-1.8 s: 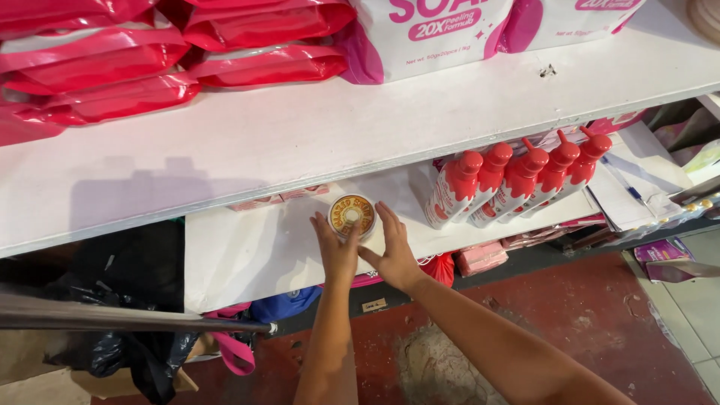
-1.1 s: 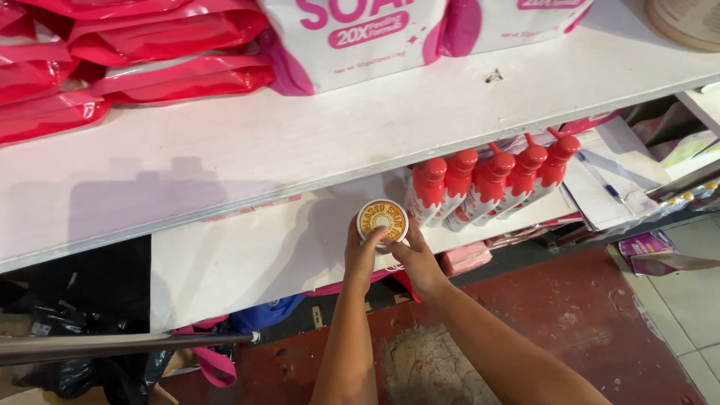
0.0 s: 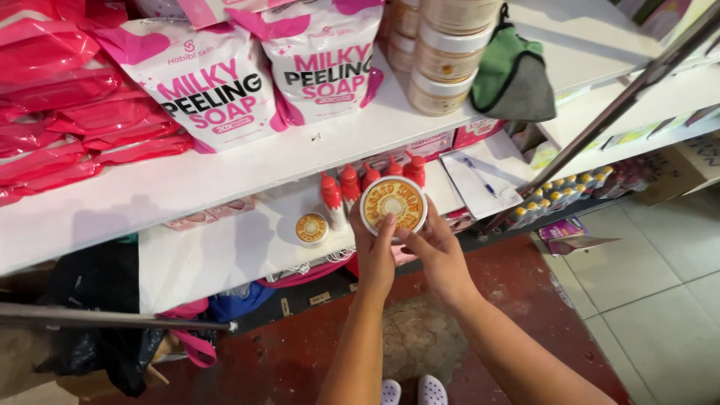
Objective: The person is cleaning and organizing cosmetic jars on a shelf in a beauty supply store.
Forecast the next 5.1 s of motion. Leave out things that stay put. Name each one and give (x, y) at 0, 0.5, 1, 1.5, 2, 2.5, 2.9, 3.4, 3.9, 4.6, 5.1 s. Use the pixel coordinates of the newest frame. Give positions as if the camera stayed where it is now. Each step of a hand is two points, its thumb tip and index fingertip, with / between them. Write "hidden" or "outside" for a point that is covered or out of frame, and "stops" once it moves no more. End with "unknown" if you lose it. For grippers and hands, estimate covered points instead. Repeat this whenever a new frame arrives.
honey glazed skin jar with orange-labelled lid: (393, 208) (535, 169) (520, 125) (496, 87) (522, 75) (531, 74) (559, 81) (620, 121) (542, 84) (563, 85) (607, 80)
green and grey cleaning cloth: (512, 77) (512, 77) (512, 77) (512, 77) (518, 55) (684, 68) (671, 57) (626, 52) (663, 73) (619, 122) (643, 141)
left hand: (389, 216)/(371, 194) (548, 195)/(496, 149) (555, 173)/(474, 92) (533, 129)/(475, 68) (565, 101)/(483, 61) (565, 78)/(502, 65) (596, 125)/(548, 47) (613, 154)/(592, 75) (568, 78)/(521, 52) (593, 98)/(518, 65) (588, 125)/(538, 62)
right hand: (405, 233)/(417, 195) (563, 197)/(557, 152) (544, 152)/(538, 112) (555, 66)/(549, 57) (494, 92)/(498, 65) (673, 76)/(706, 34) (676, 49)/(674, 18) (639, 41)/(606, 41) (665, 72)/(696, 20) (655, 62)/(587, 57) (661, 70)/(600, 61)

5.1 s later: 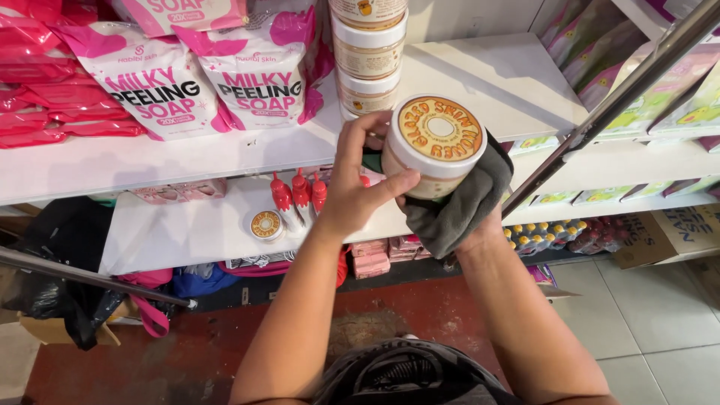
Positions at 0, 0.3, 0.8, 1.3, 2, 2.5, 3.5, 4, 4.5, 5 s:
honey glazed skin jar with orange-labelled lid: (434, 145) (407, 153) (412, 199) (431, 182) (460, 157) (471, 167) (399, 106) outside outside outside
green and grey cleaning cloth: (464, 200) (458, 155) (420, 143) (420, 164) (441, 97) (429, 104) stops
left hand: (414, 180)/(385, 121) (413, 182)/(388, 127) (434, 225)/(408, 130) (424, 175)/(399, 129) (471, 209)/(439, 124) (428, 178)/(438, 131) (413, 164)/(350, 71) (387, 54)/outside outside outside
right hand: (476, 144)/(431, 128) (466, 143)/(458, 130) (414, 140)/(420, 115) (414, 165)/(420, 133) (438, 109)/(450, 82) (547, 166)/(450, 102) (384, 140)/(460, 56) (396, 78)/outside (406, 6)/outside outside

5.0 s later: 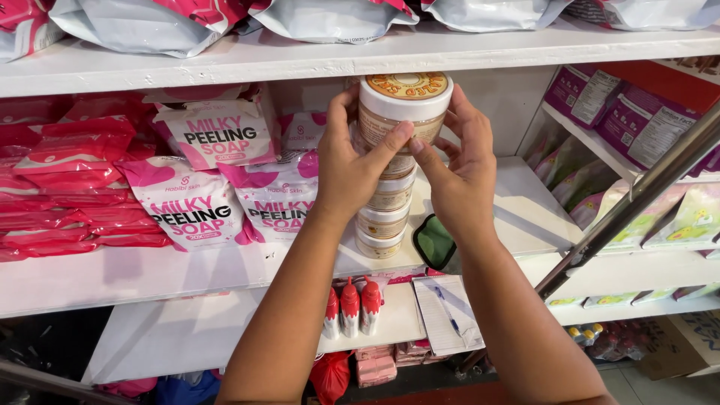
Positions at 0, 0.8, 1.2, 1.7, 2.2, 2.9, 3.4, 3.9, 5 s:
honey glazed skin jar with orange-labelled lid: (404, 109) (404, 104) (402, 100) (389, 97) (382, 94) (379, 91) (383, 85) stops
left hand: (406, 129)/(366, 88) (406, 126)/(363, 105) (395, 159)/(380, 121) (393, 149)/(378, 107) (395, 140)/(376, 103) (385, 134)/(364, 104) (388, 127)/(361, 92) (390, 125)/(355, 83) (394, 121)/(356, 84)
right hand: (413, 143)/(456, 88) (409, 167)/(436, 118) (398, 162)/(425, 111) (393, 151)/(413, 99) (388, 147)/(407, 94) (389, 152)/(403, 100) (391, 148)/(399, 96) (390, 150)/(404, 92) (391, 144)/(408, 88)

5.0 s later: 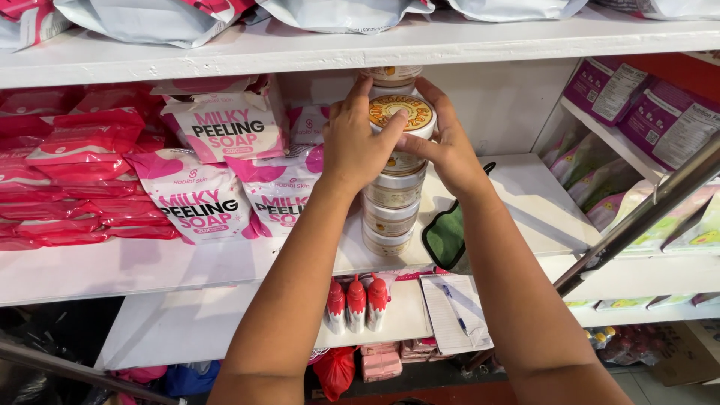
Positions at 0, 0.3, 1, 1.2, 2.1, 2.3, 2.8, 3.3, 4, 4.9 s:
left hand: (403, 116)/(365, 77) (394, 113)/(379, 84) (394, 155)/(394, 115) (385, 179)/(381, 138) (304, 261)/(281, 214) (289, 279)/(264, 232) (281, 332)/(252, 295) (260, 330)/(238, 304) (274, 316)/(261, 289) (280, 330)/(267, 301)
right hand: (399, 139)/(418, 81) (399, 147)/(430, 85) (402, 171)/(430, 122) (399, 196)/(419, 150) (336, 265)/(353, 222) (324, 280)/(339, 234) (307, 331)/(314, 284) (283, 357)/(278, 310) (273, 328)/(275, 294) (283, 332)/(283, 298)

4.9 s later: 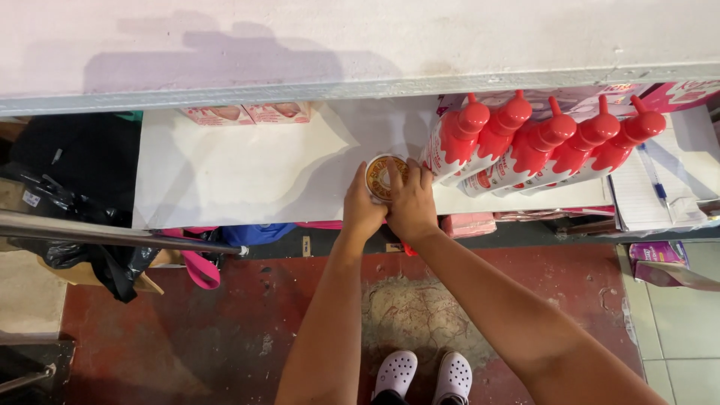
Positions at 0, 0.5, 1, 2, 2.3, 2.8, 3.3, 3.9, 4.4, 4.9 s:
honey glazed skin jar with orange-labelled lid: (386, 178) (425, 196) outside hidden hidden hidden hidden hidden hidden hidden
left hand: (385, 203)/(362, 161) (424, 234)/(390, 165) outside/(665, 176) unknown
right hand: (391, 205)/(393, 157) (421, 238)/(440, 181) (656, 318)/outside unknown

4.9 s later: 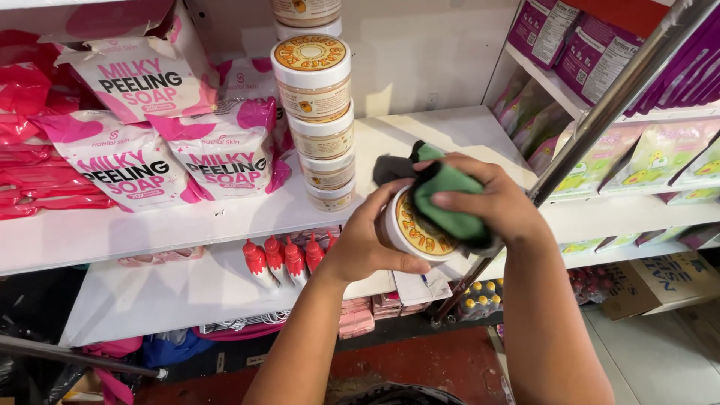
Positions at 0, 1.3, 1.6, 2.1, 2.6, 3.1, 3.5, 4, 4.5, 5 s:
honey glazed skin jar with orange-labelled lid: (414, 227) (408, 197) (417, 205) (400, 215) (408, 224) (438, 257) (413, 186) (377, 186) (374, 191) (310, 193)
green and grey cleaning cloth: (446, 198) (459, 234) (467, 238) (429, 201) (438, 201) (456, 199) (455, 243) (443, 198) (443, 183) (385, 203)
left hand: (422, 270)/(416, 185) (440, 227)/(385, 180) (423, 244)/(409, 175) (428, 242)/(402, 173) (430, 251)/(407, 182) (435, 309)/(437, 211) (441, 237)/(376, 152) (392, 204)/(360, 171) (347, 185)/(368, 166) (272, 187)/(305, 174)
right hand: (437, 203)/(423, 174) (463, 193)/(445, 171) (464, 191)/(443, 179) (418, 192)/(419, 167) (429, 181)/(436, 171) (458, 195)/(436, 186) (454, 204)/(425, 185) (424, 201)/(444, 170) (427, 190)/(442, 163) (369, 211)/(384, 177)

